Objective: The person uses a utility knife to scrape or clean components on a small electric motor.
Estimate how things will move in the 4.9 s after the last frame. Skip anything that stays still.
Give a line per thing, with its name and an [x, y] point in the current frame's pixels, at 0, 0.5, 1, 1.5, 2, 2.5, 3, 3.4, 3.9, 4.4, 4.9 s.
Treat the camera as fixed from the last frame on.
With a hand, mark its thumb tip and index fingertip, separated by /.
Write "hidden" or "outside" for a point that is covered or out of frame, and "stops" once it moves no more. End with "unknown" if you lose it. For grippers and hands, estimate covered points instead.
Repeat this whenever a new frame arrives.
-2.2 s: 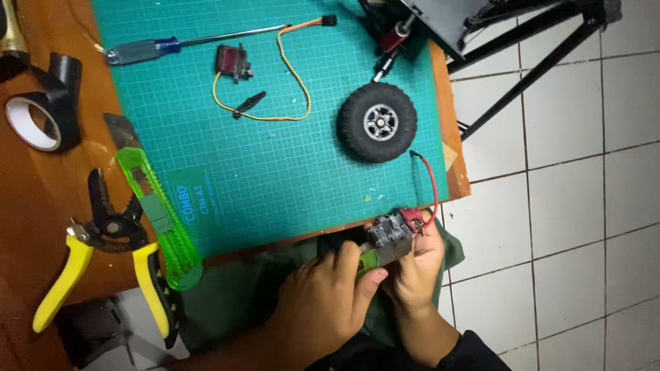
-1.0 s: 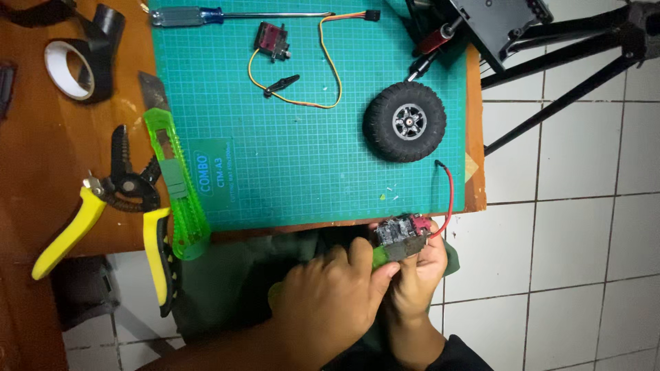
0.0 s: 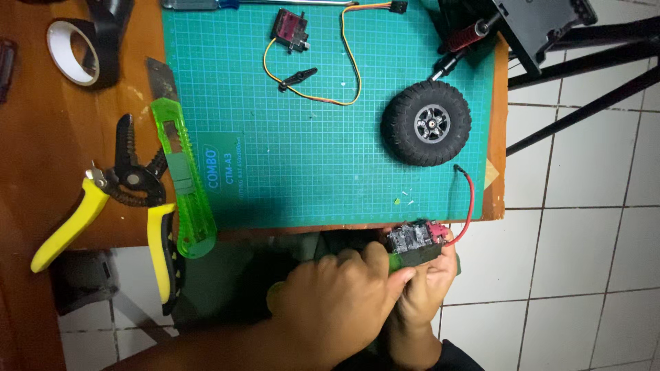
green utility knife with yellow end: [386, 264] [381, 268] [380, 264] [357, 266] [361, 260] [356, 258] [366, 253] stops
left hand: [407, 280]/[368, 277] [399, 281]/[362, 276] [402, 281]/[362, 275] [380, 280]/[343, 273] [383, 275]/[344, 266] [378, 273]/[340, 265] [387, 270]/[351, 245] [386, 272]/[350, 247] [387, 270]/[349, 246] [390, 265]/[348, 252] [390, 265]/[348, 257]

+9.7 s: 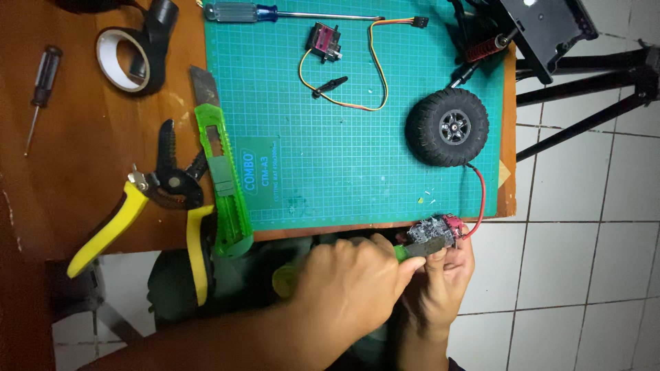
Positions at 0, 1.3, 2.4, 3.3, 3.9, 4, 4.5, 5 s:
green utility knife with yellow end: [393, 255] [372, 265] [408, 308] [401, 298] [401, 303] [401, 304] [403, 298] [412, 297]
small electric motor with red wire: [432, 230] [437, 259] [436, 270] [417, 260] [424, 267] [426, 268] [429, 265] [439, 266]
left hand: [419, 263]/[374, 267] [388, 278]/[370, 267] [426, 327]/[395, 313] [419, 316]/[385, 302] [420, 322]/[385, 307] [419, 322]/[384, 308] [421, 313]/[384, 299] [429, 313]/[391, 299]
right hand: [434, 245]/[437, 218] [470, 268]/[437, 223] [467, 272]/[445, 240] [445, 263]/[425, 248] [454, 269]/[432, 250] [456, 269]/[434, 251] [457, 270]/[434, 251] [467, 278]/[446, 257]

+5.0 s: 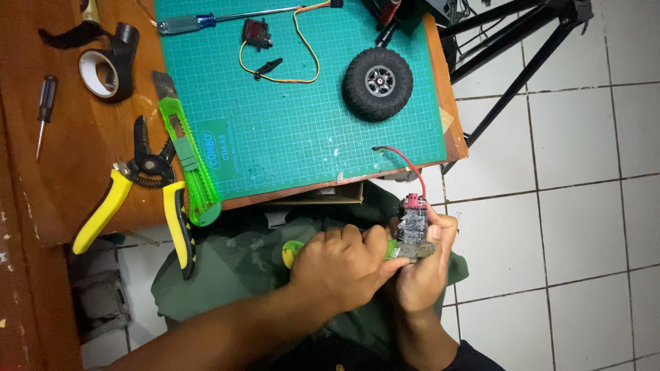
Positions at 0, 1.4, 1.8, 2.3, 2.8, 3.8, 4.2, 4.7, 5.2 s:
green utility knife with yellow end: [384, 249] [381, 241] [383, 241] [383, 241] [382, 242] [389, 235] [350, 240] [303, 246] [275, 223]
small electric motor with red wire: [412, 223] [406, 217] [410, 217] [412, 216] [406, 219] [416, 206] [404, 212] [501, 231] [485, 241]
open cardboard box of parts: [322, 196] [322, 196] [322, 196] [322, 196] [322, 196] [322, 196] [322, 196] [322, 196] [299, 198]
left hand: [403, 263]/[364, 253] [402, 253]/[363, 244] [402, 254]/[363, 243] [403, 253]/[363, 242] [404, 253]/[365, 243] [413, 246]/[376, 240] [375, 235]/[369, 252] [311, 256]/[308, 216] [271, 232]/[266, 213]
right hand: [438, 228]/[420, 215] [432, 219]/[413, 210] [436, 221]/[418, 211] [437, 221]/[420, 212] [436, 220]/[416, 210] [443, 214]/[427, 199] [432, 202]/[406, 192] [530, 232]/[506, 211] [518, 249]/[501, 219]

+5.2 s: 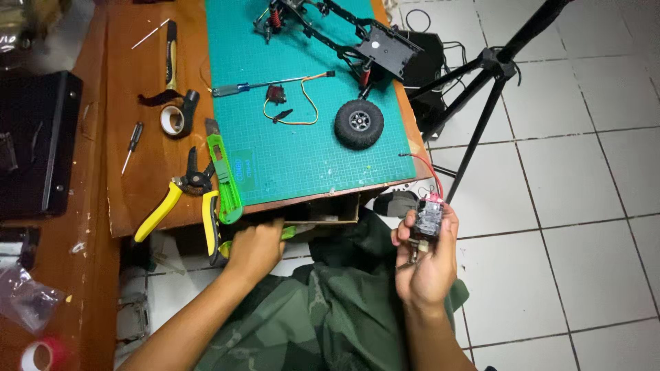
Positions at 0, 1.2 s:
green utility knife with yellow end: [286, 233] [328, 277]
small electric motor with red wire: [428, 218] [362, 248]
open cardboard box of parts: [304, 213] [290, 237]
left hand: [282, 240]/[279, 225] [336, 288]/[317, 274]
right hand: [450, 221]/[436, 201] [379, 241]/[359, 230]

